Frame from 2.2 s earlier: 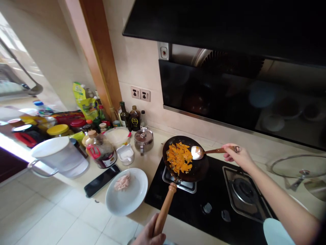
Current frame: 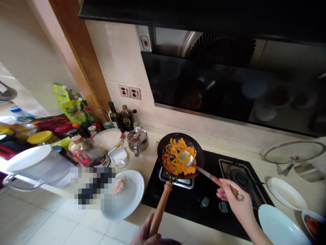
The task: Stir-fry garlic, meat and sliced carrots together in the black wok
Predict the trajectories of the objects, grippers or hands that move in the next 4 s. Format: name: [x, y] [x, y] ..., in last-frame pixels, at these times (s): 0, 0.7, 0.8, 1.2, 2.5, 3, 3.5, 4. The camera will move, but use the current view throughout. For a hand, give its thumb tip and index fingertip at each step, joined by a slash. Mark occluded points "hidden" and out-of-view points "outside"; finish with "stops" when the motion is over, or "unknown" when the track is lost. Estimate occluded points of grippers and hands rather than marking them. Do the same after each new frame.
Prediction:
metal spatula with wooden handle: [207, 174] [194, 177] [198, 173] [195, 174] [198, 167] [200, 174] [207, 184] [200, 180]
right hand: [220, 179]/[218, 179] [210, 181]/[208, 180] [212, 181]/[210, 180] [212, 182]/[208, 181] [214, 176]/[211, 175] [215, 193]/[208, 193] [208, 206]/[207, 206] [207, 206]/[206, 209]

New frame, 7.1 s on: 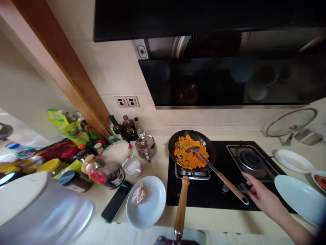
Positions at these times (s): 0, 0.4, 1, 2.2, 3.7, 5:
metal spatula with wooden handle: [216, 171] [219, 169] [223, 165] [216, 163] [237, 164] hidden
clear water pitcher with white lid: hidden hidden [172, 171] [168, 162] [169, 168] [46, 218]

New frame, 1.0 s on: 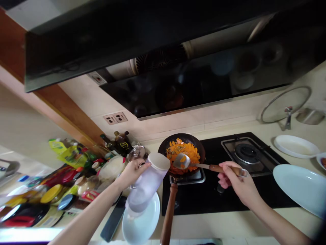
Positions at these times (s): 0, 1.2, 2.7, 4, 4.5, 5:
metal spatula with wooden handle: [206, 166] [198, 165] [217, 164] hidden [195, 147] [193, 140]
clear water pitcher with white lid: [148, 183] [147, 174] [142, 181] outside [49, 230] [57, 218]
left hand: [151, 163]/[146, 170] [163, 155]/[157, 159] [151, 158]/[143, 166] outside unknown
right hand: [222, 164]/[221, 165] [213, 160]/[211, 163] [231, 184]/[227, 178] unknown

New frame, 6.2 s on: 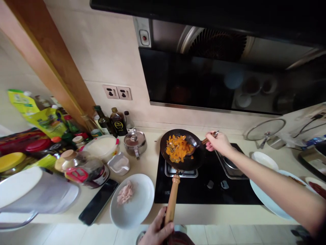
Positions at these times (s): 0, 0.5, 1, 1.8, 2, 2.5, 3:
metal spatula with wooden handle: [201, 144] [200, 141] [190, 163] [208, 147] [196, 146] [197, 149] [193, 167]
left hand: [173, 225]/[173, 209] [175, 226]/[173, 206] [178, 225]/[175, 208] [172, 233]/[173, 210] [173, 236]/[174, 209] [173, 234]/[175, 210] [173, 232]/[174, 209]
right hand: [205, 135]/[205, 138] [209, 140]/[207, 141] [204, 175]/[197, 177] [211, 137]/[210, 139] [204, 141]/[201, 141] [206, 149]/[204, 149] [208, 181]/[200, 183]

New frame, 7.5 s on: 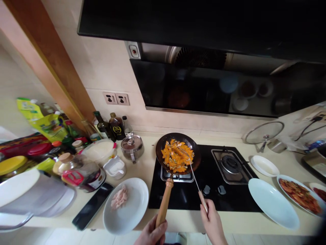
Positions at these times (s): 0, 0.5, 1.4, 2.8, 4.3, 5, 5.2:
metal spatula with wooden handle: [195, 179] [194, 175] [195, 178] [194, 179] [194, 178] [207, 174] [209, 174]
left hand: [167, 221]/[165, 227] [168, 221]/[166, 226] [166, 220]/[164, 227] [166, 219]/[164, 226] [167, 218]/[164, 225] [169, 215]/[168, 223] [175, 213]/[173, 220]
right hand: [202, 205]/[202, 204] [198, 197]/[197, 195] [198, 200]/[198, 199] [196, 201]/[197, 199] [198, 200]/[198, 200] [209, 197]/[210, 198] [212, 195]/[212, 194]

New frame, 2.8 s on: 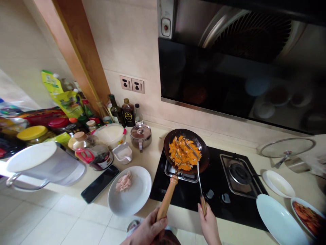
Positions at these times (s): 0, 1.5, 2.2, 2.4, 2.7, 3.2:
black wok with wooden handle: [185, 153] [185, 153] [187, 154] [190, 153] [191, 157] [192, 155]
metal spatula with wooden handle: [199, 181] [199, 181] [215, 180] [217, 181] [223, 182] [220, 181]
left hand: [168, 217]/[165, 222] [169, 216]/[164, 222] [171, 214]/[169, 220] [178, 214]/[175, 220] [183, 218]/[181, 223] [182, 224]/[180, 229]
right hand: [199, 204]/[199, 202] [200, 204]/[200, 203] [214, 205]/[213, 205] [218, 204]/[216, 202] [226, 203]/[221, 200] [226, 206]/[221, 204]

